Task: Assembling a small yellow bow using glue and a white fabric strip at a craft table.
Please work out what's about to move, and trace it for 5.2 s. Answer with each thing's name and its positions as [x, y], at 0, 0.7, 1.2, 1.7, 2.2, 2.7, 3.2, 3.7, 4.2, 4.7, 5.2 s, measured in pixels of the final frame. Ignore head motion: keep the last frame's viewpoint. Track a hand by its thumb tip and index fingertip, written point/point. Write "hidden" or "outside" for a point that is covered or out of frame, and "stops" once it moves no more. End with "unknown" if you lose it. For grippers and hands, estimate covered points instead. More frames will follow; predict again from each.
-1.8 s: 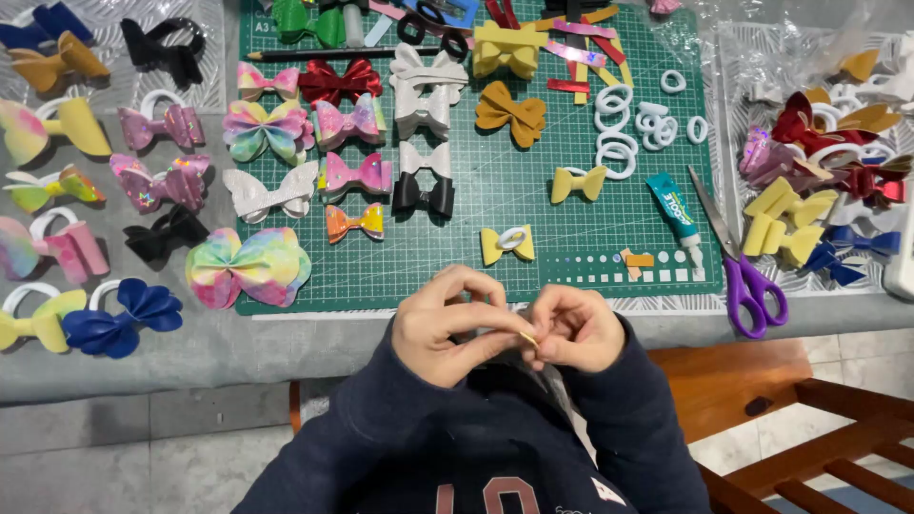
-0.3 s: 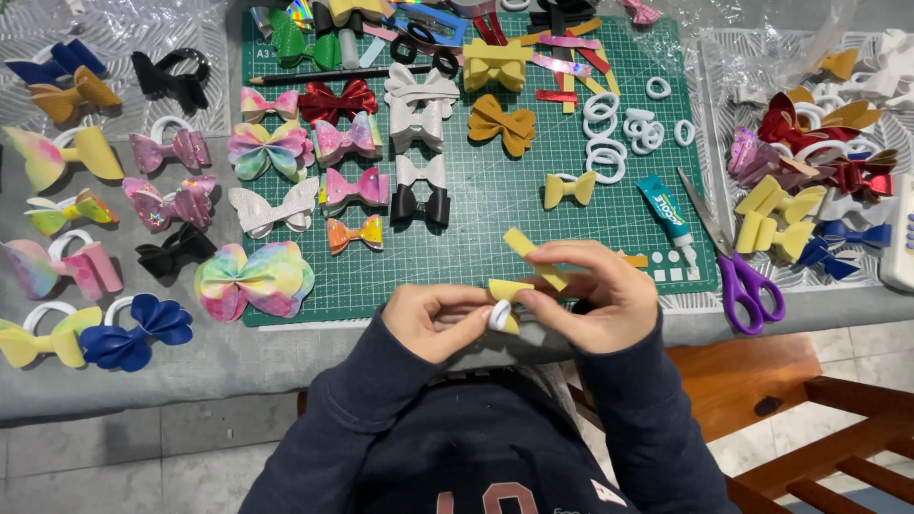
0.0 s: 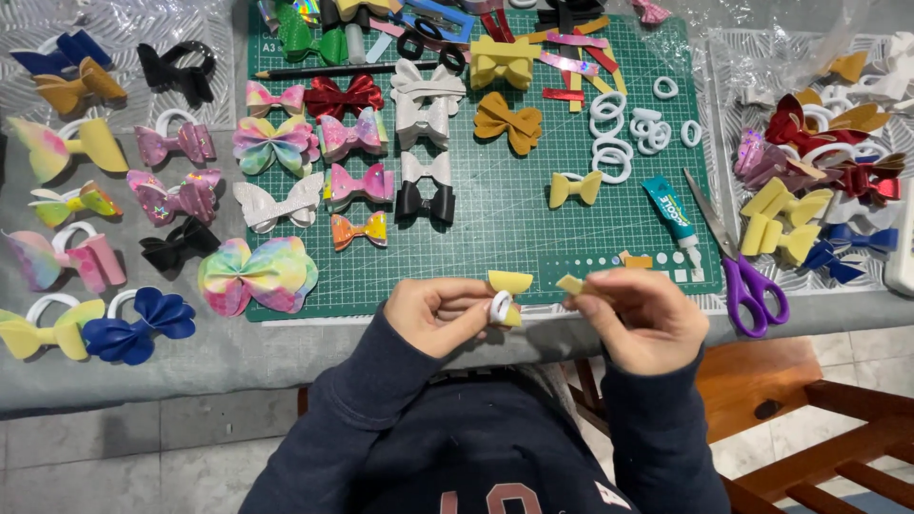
small yellow bow with white hair tie: [506, 298] [510, 293] [515, 292] [517, 293] [518, 295] [516, 296] [516, 298] [521, 311] [540, 342] [553, 434] [543, 428]
yellow fabric strip: [573, 286] [557, 306] [560, 307] [561, 307] [561, 303] [560, 302] [558, 300] [535, 300] [510, 300] [522, 392] [519, 425]
left hand: [487, 309]/[498, 291] [491, 305]/[500, 288] [496, 307]/[503, 288] [503, 309]/[506, 289] [505, 306]/[507, 286] [505, 306]/[504, 282] [508, 306]/[510, 283] [511, 320]/[511, 298] [519, 334]/[524, 318] [512, 422]/[537, 410] [501, 418]/[522, 431]
right hand: [589, 296]/[601, 276] [535, 308]/[561, 292] [538, 305]/[568, 291] [538, 302]/[568, 294] [538, 304]/[565, 286] [536, 305]/[565, 285] [536, 303]/[562, 284] [536, 311]/[552, 295] [546, 333]/[549, 318] [544, 403]/[558, 392] [547, 420]/[546, 415]

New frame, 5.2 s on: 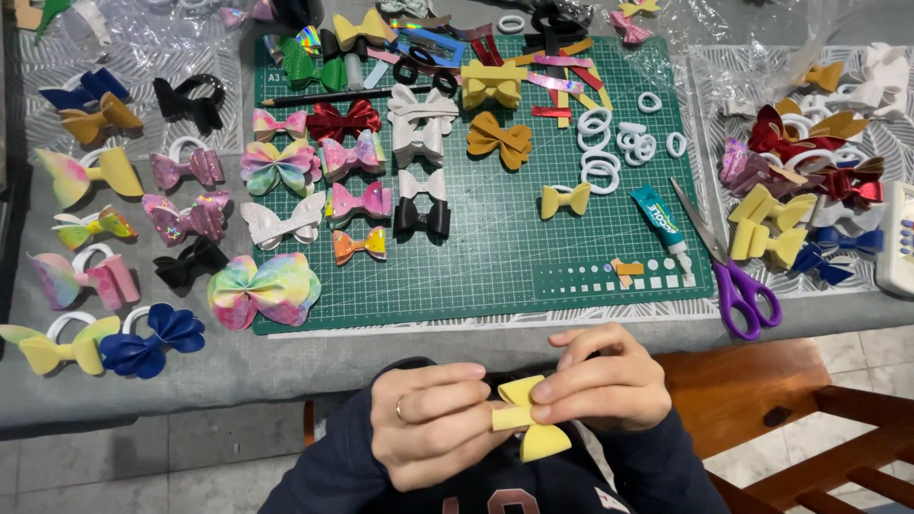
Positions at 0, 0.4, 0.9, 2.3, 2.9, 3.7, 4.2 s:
small yellow bow with white hair tie: [534, 417] [538, 420] [529, 418] [532, 409] [526, 336] [521, 318] [527, 292]
yellow fabric strip: [513, 417] hidden hidden hidden [486, 344] [485, 320] hidden
left hand: [496, 411]/[514, 421] [508, 408]/[522, 414] [491, 424]/[521, 430] [495, 411]/[514, 395] [506, 342]/[499, 328] [505, 338]/[505, 320] [514, 362]/[516, 303]
right hand: [541, 414]/[539, 408] [551, 405]/[540, 406] [553, 411]/[544, 411] [554, 414]/[543, 409] [538, 341]/[545, 316] [528, 329]/[571, 314] [534, 324]/[569, 311]

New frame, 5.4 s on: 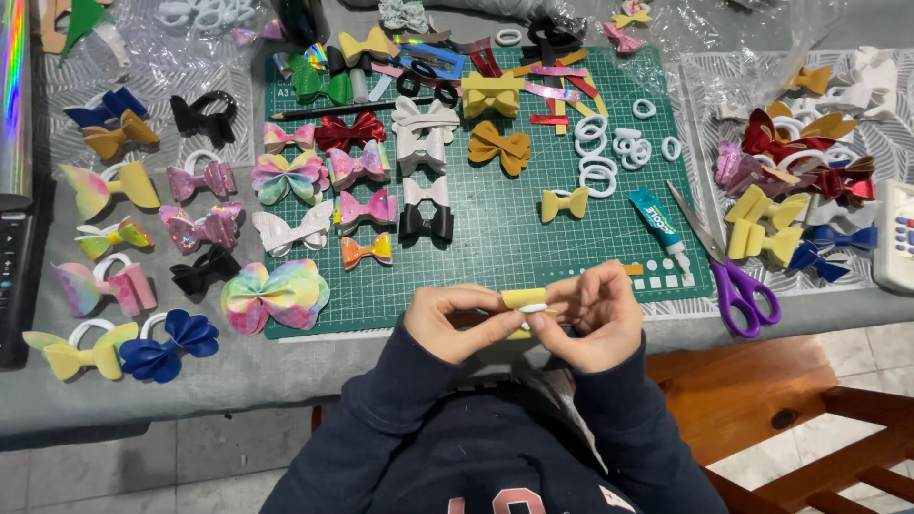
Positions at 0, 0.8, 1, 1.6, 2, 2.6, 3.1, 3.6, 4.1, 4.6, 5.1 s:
small yellow bow with white hair tie: [524, 306] [527, 319] [526, 322] [511, 293] [509, 292] [519, 298] [527, 308] [524, 307] [525, 305] [524, 303] [517, 303]
yellow fabric strip: hidden hidden hidden [527, 296] [527, 290] [542, 303] [555, 317] [555, 316] [553, 306] hidden hidden
purple-handled scissors: [723, 268] [728, 270] [728, 281] [564, 390] [574, 397] [574, 381] [551, 390] [547, 380] [547, 377] [545, 375] [557, 367]
left hand: [512, 324]/[510, 317] [517, 327]/[519, 315] [515, 330]/[519, 318] [504, 302]/[507, 294] [502, 302]/[509, 288] [515, 310]/[523, 306] [528, 325]/[533, 307] [526, 324]/[534, 309] [527, 319]/[532, 304] [526, 318]/[530, 303] [510, 313]/[517, 293]
right hand: [541, 317]/[586, 294] [745, 316]/[758, 280] [741, 327]/[757, 276] [545, 459]/[574, 393] [553, 452]/[582, 388] [543, 418]/[594, 369] [530, 445]/[547, 386] [525, 433]/[544, 387] [523, 429]/[544, 384] [520, 424]/[547, 392] [541, 411]/[563, 398]

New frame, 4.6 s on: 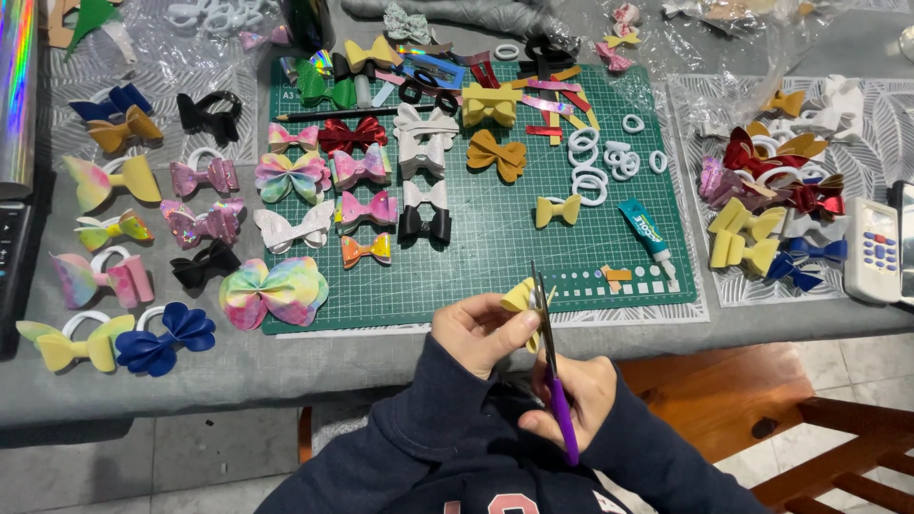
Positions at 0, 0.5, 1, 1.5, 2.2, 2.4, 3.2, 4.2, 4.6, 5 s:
small yellow bow with white hair tie: [524, 307] [516, 307] [507, 325] [509, 331] [514, 333] [516, 330] [519, 338] [521, 356] [525, 363] [528, 369]
purple-handled scissors: [553, 371] [563, 364] [744, 290] stops
left hand: [527, 321]/[529, 307] [510, 316]/[516, 298] [502, 334]/[513, 309] [507, 342]/[515, 317] [510, 344]/[508, 322] [512, 345]/[511, 322] [513, 348]/[523, 317] [528, 380]/[532, 350] [521, 383]/[530, 358] [517, 384]/[528, 364]
right hand: [521, 425]/[547, 394] [542, 413]/[561, 401] [733, 331]/[764, 294] [714, 298]/[717, 288] [533, 345]/[537, 324] [532, 342]/[540, 326] [539, 349]/[546, 330] [556, 358]/[557, 340] [555, 371]/[567, 359] [549, 381]/[565, 370]

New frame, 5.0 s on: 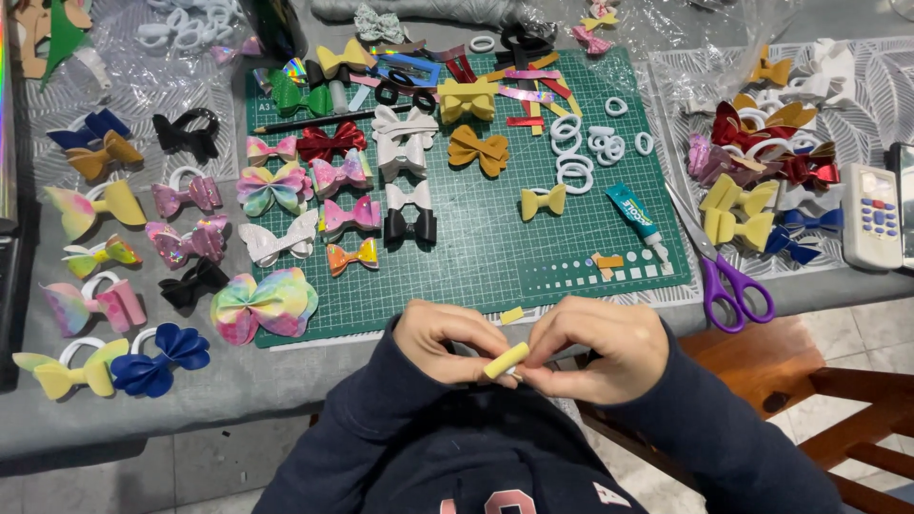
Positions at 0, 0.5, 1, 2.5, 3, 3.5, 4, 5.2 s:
small yellow bow with white hair tie: [507, 361] [505, 364] [513, 382] [504, 409] [505, 409] [505, 410] [507, 412] [512, 415]
yellow fabric strip: hidden hidden [520, 381] [514, 408] [515, 407] [516, 409] [517, 409] [522, 415]
teal glue tube: [636, 216] [636, 216] [639, 201] [593, 362] [585, 359] [586, 361] [588, 365] [582, 359]
left hand: [499, 377]/[508, 357] [513, 381]/[507, 352] [500, 386]/[505, 367] [490, 397]/[501, 408] [491, 400]/[502, 408] [492, 399]/[506, 409] [492, 401]/[506, 411] [500, 409]/[509, 417]
right hand: [527, 372]/[541, 360] [577, 309]/[586, 291] [649, 210]/[660, 205] [599, 372]/[584, 365] [592, 372]/[574, 364] [588, 372]/[573, 367] [588, 375]/[574, 370] [586, 368]/[573, 363]

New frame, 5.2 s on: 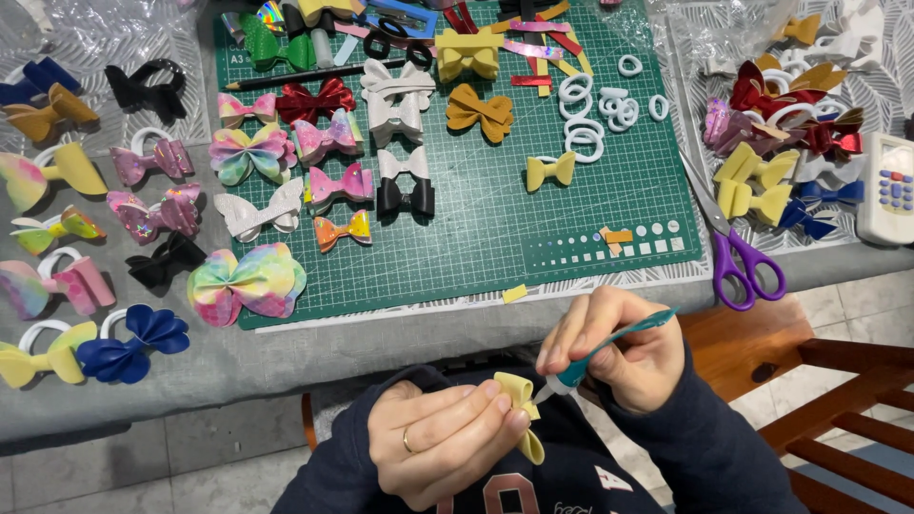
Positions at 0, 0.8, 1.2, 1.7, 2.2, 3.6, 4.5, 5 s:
small yellow bow with white hair tie: [521, 411] [487, 341] [490, 336] [491, 335] [496, 336] [497, 343] [483, 338] [476, 339]
teal glue tube: [600, 353] [656, 194] stops
left hand: [507, 403]/[518, 414] [501, 352]/[485, 329] [503, 349]/[493, 328] [504, 350]/[490, 332] [509, 351]/[498, 332] [499, 345]/[505, 327] [486, 347]/[493, 336] [478, 346]/[484, 337]
right hand: [602, 359]/[585, 351] [662, 203]/[675, 179] [614, 264]/[623, 246] [516, 346]/[530, 303] [517, 344]/[546, 307] [509, 367]/[551, 361] [528, 294]/[524, 261] [529, 304]/[535, 293]

